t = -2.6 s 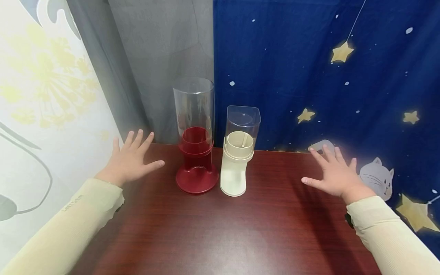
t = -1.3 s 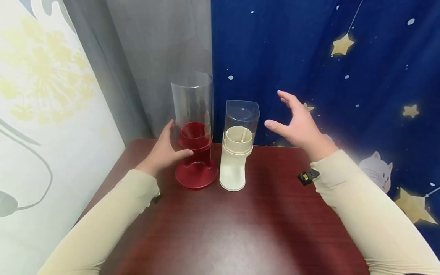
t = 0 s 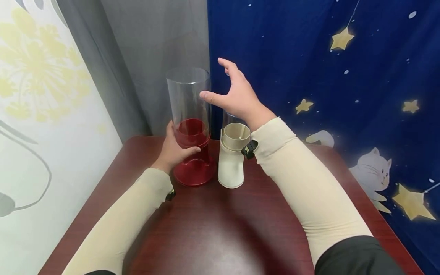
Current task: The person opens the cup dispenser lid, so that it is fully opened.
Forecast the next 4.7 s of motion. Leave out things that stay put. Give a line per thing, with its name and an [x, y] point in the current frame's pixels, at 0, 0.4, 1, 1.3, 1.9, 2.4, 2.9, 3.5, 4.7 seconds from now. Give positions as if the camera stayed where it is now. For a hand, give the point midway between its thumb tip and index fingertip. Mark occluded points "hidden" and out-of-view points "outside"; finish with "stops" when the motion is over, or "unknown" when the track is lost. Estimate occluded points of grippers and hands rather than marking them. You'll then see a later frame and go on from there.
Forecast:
tall clear cylindrical dispenser cover: [189, 105] [189, 105] [189, 105] [189, 105] [190, 105] [189, 105] [188, 105] [192, 101] [200, 99]
right hand: [206, 75] [194, 71] [187, 72] [185, 74] [185, 77] [185, 79] [184, 78] [187, 71] [202, 62]

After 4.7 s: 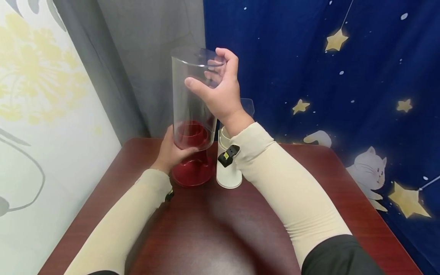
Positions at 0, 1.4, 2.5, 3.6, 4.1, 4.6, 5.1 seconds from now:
tall clear cylindrical dispenser cover: [197, 99] [218, 135] [239, 153] [264, 155] stops
right hand: [199, 64] [225, 105] [248, 128] [272, 138] stops

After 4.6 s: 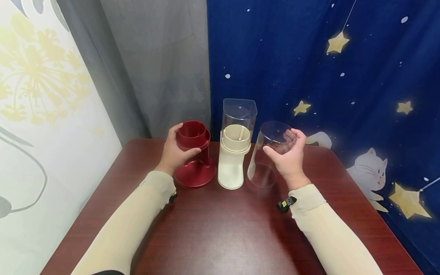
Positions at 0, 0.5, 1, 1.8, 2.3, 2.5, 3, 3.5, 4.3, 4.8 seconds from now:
right hand: [275, 139] [274, 141] [271, 142] [275, 135] [273, 115] [269, 110] [250, 101] [238, 103] [234, 110] [234, 111]

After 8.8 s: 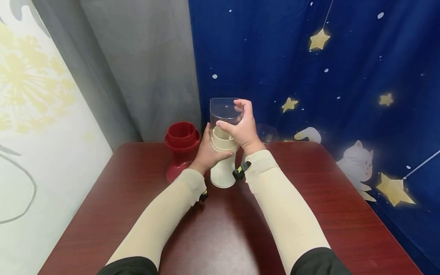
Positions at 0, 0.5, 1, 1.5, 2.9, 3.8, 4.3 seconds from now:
short clear D-shaped dispenser cover: [226, 123] [225, 124] [225, 124] [225, 123] [233, 99] [241, 109] [250, 117]
right hand: [222, 112] [221, 112] [222, 112] [223, 112] [234, 83] [247, 89] [256, 96]

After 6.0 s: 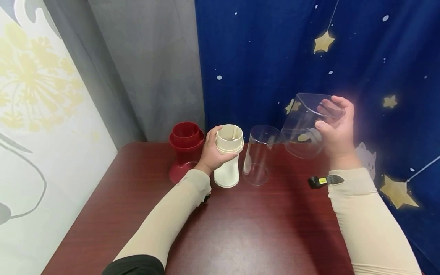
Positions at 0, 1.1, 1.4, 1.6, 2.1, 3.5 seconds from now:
short clear D-shaped dispenser cover: hidden [311, 140] [308, 145] [304, 148] [299, 155] [290, 167]

